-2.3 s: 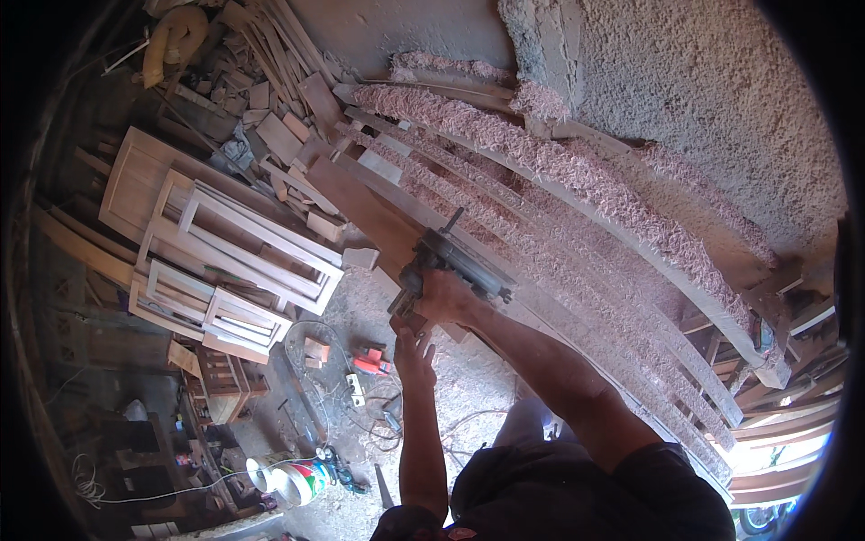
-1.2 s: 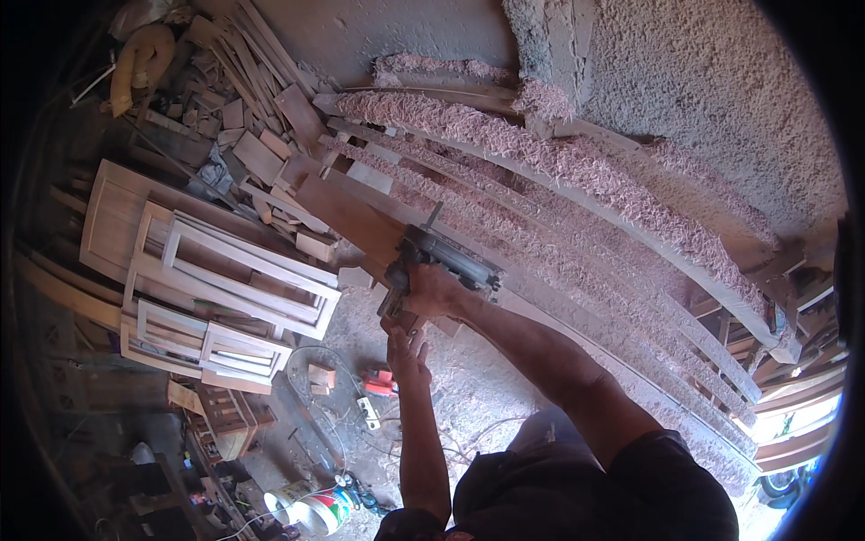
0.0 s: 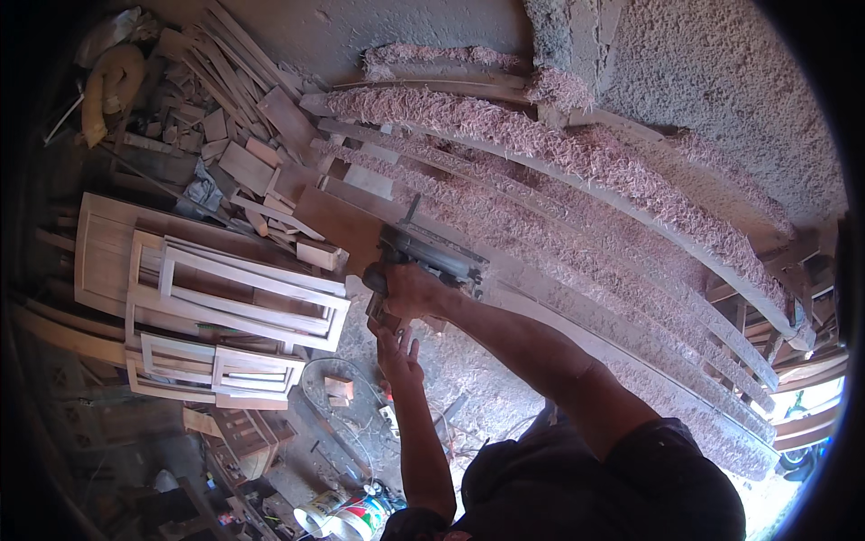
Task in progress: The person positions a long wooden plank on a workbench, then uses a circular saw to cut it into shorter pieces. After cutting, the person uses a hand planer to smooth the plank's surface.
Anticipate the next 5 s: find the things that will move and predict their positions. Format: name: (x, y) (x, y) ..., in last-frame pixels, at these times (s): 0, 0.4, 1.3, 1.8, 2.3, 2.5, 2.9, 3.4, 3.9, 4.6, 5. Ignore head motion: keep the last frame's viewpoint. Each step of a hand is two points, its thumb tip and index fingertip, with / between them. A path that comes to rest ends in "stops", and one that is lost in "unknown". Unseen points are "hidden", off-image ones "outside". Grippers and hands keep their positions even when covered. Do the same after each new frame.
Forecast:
circular saw with edge guide: (416, 268) (402, 261) (367, 238) (350, 229) (335, 219) (330, 217) (315, 211) (304, 205) (297, 200) (279, 198) (352, 216)
black power cord: hidden hidden (449, 307) (431, 291) (411, 276) (406, 272) (388, 258) (371, 249) (360, 243) (334, 246) hidden
left hand: (380, 330)/(377, 323) (365, 322)/(366, 316) (347, 295)/(357, 293) (329, 278)/(340, 275) (320, 267)/(328, 263) (318, 263)/(326, 260) (305, 254)/(314, 251) (294, 248)/(302, 243) (287, 240)/(293, 238) (269, 240)/(274, 233) (343, 287)/(321, 251)
right hand: (393, 301)/(373, 276) (375, 292)/(358, 268) (349, 264)/(347, 246) (340, 251)/(342, 237) (327, 237)/(330, 234) (322, 235)/(325, 234) (308, 224)/(309, 222) (295, 219)/(297, 216) (291, 214)/(293, 211) (283, 214)/(279, 201) (339, 270)/(331, 228)

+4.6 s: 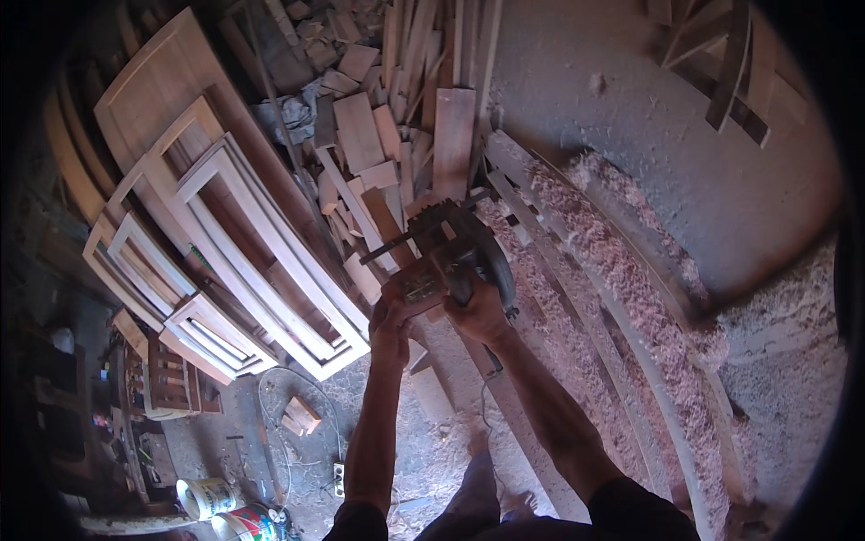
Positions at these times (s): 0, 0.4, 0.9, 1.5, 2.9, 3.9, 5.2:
circular saw with edge guide: (446, 260) (556, 393) (658, 520) outside outside stops
black power cord: (487, 381) hidden hidden hidden outside stops
left hand: (394, 298)/(396, 284) (487, 449)/(482, 390) (587, 538)/(600, 511) outside/(605, 526) outside/(606, 528) outside/(597, 527) outside/(600, 532)
right hand: (446, 294)/(450, 270) (524, 457)/(549, 412) outside outside outside outside outside

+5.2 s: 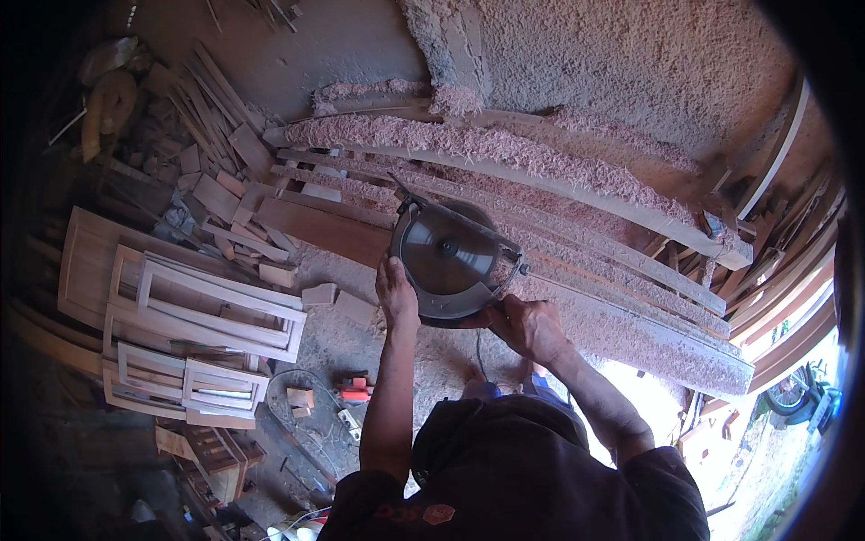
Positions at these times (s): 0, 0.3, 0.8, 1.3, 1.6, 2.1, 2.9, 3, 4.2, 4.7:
circular saw with edge guide: (450, 261) (453, 259) (451, 261) (447, 260) (448, 260) (447, 259) (459, 257) (471, 251) (747, 339) (779, 389)
black power cord: (478, 352) (473, 350) (466, 350) (473, 350) (476, 351) (478, 350) hidden hidden (703, 435) (732, 467)
left hand: (390, 257)/(392, 250) (394, 257)/(396, 249) (396, 262)/(398, 251) (394, 265)/(389, 257) (392, 262)/(391, 256) (391, 265)/(388, 259) (408, 244)/(417, 230) (421, 231)/(430, 220) (607, 300)/(614, 279) (657, 340)/(642, 309)
right hand: (493, 314)/(508, 314) (483, 314)/(543, 255) (484, 308)/(512, 265) (507, 282)/(510, 266) (515, 279)/(512, 278) (513, 283)/(500, 305) (457, 315)/(441, 297) (462, 312)/(442, 291) (740, 393)/(744, 372) (771, 430)/(771, 415)

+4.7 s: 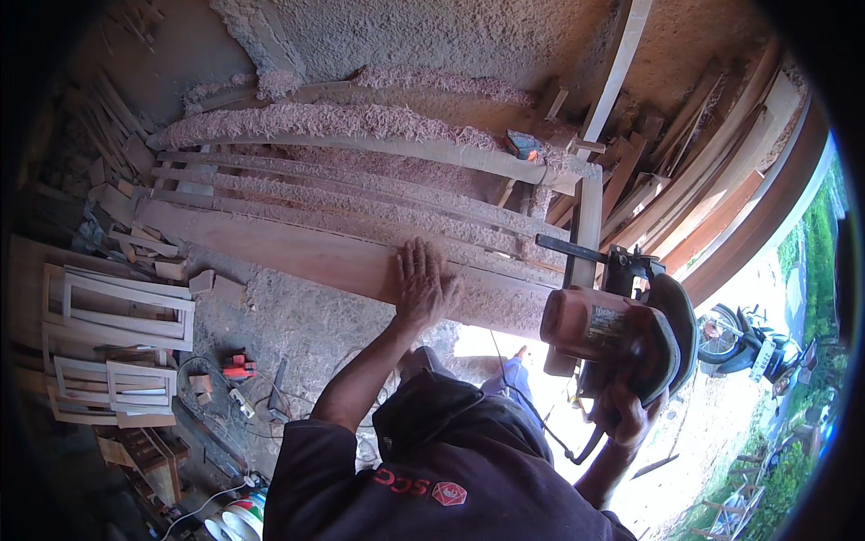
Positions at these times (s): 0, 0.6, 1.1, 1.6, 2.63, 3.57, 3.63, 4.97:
circular saw with edge guide: (630, 327) (693, 340) (639, 350) (638, 339) (629, 337) (609, 336) (609, 336) (540, 317)
black power cord: (554, 438) (658, 432) hidden hidden hidden hidden hidden hidden
left hand: (454, 278)/(427, 244) (582, 366)/(582, 357) (535, 368)/(536, 327) (540, 360)/(533, 322) (538, 362)/(533, 322) (521, 362)/(513, 321) (517, 360)/(509, 320) (560, 381)/(545, 370)
right hand: (622, 389)/(624, 366) (695, 398)/(695, 359) (666, 387)/(648, 345) (665, 365)/(646, 334) (651, 366)/(646, 350) (636, 364)/(631, 350) (633, 364)/(628, 350) (549, 361)/(524, 329)

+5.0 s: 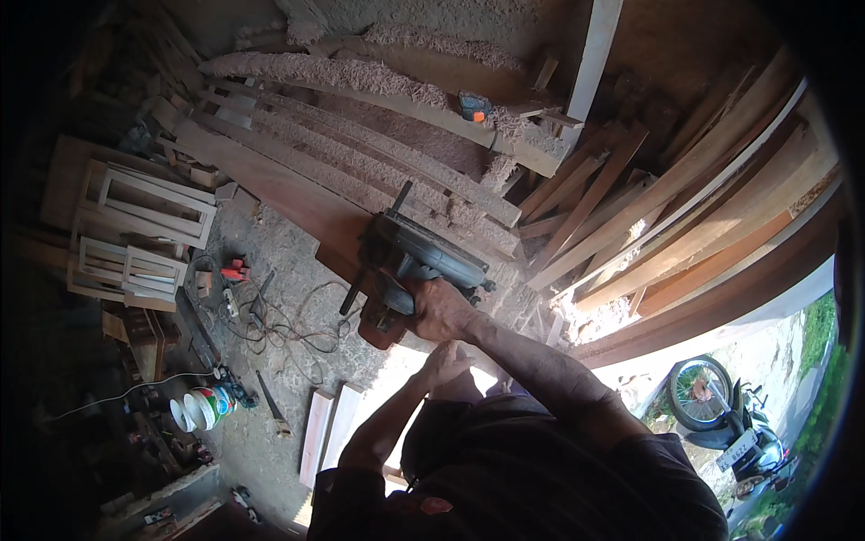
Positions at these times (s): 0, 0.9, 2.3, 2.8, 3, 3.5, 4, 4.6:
circular saw with edge guide: (412, 270) (369, 242) (309, 207) (289, 188) (284, 185) (277, 180) (264, 172) (254, 167)
black power cord: hidden (449, 354) (357, 329) (349, 306) (353, 297) (313, 296) stops
left hand: (472, 360)/(464, 343) (458, 361)/(458, 360) (315, 311)/(310, 315) (302, 280)/(292, 281) (302, 270)/(300, 273) (250, 229)/(274, 234) (238, 220)/(261, 225) (229, 213)/(250, 216)
right hand: (406, 317)/(393, 276) (347, 274)/(343, 240) (295, 236)/(289, 213) (275, 216)/(270, 192) (273, 212)/(267, 190) (263, 201)/(262, 187) (244, 194)/(242, 178) (232, 189)/(232, 169)

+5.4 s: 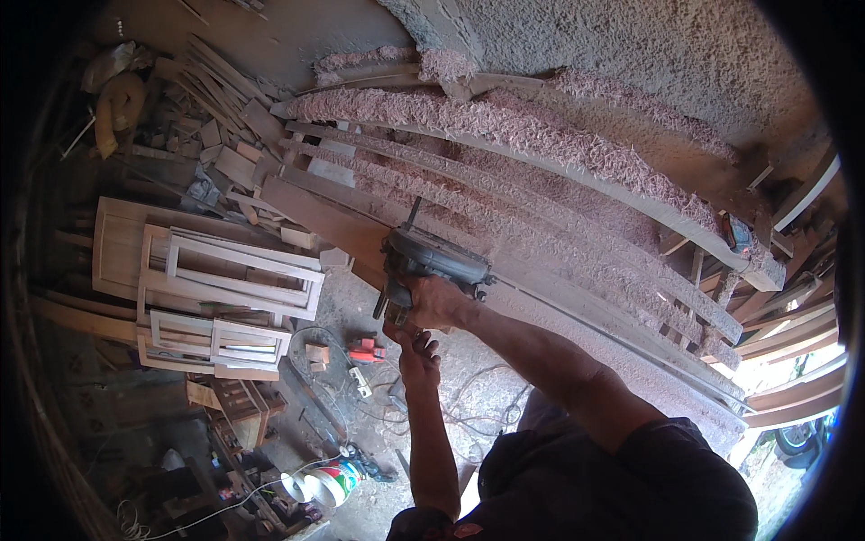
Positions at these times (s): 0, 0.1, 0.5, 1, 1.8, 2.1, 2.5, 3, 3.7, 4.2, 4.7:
circular saw with edge guide: (426, 270) (422, 269) (407, 261) (390, 251) (363, 237) (356, 233) (348, 229) (337, 223) (324, 217) (317, 213) (310, 211)
left hand: (394, 333)/(418, 328) (391, 330)/(415, 326) (379, 321)/(402, 319) (362, 310)/(386, 307) (339, 293)/(365, 293) (333, 287)/(358, 287) (325, 281)/(349, 281) (314, 274)/(338, 274) (303, 265)/(326, 267) (299, 259)/(319, 260) (291, 255)/(310, 256)
right hand: (411, 312)/(399, 280) (406, 310)/(394, 278) (391, 301)/(381, 272) (373, 285)/(363, 260) (347, 268)/(338, 247) (340, 261)/(331, 244) (329, 254)/(323, 237) (318, 254)/(312, 230) (305, 239)/(300, 224) (299, 235)/(292, 215) (291, 231)/(285, 215)

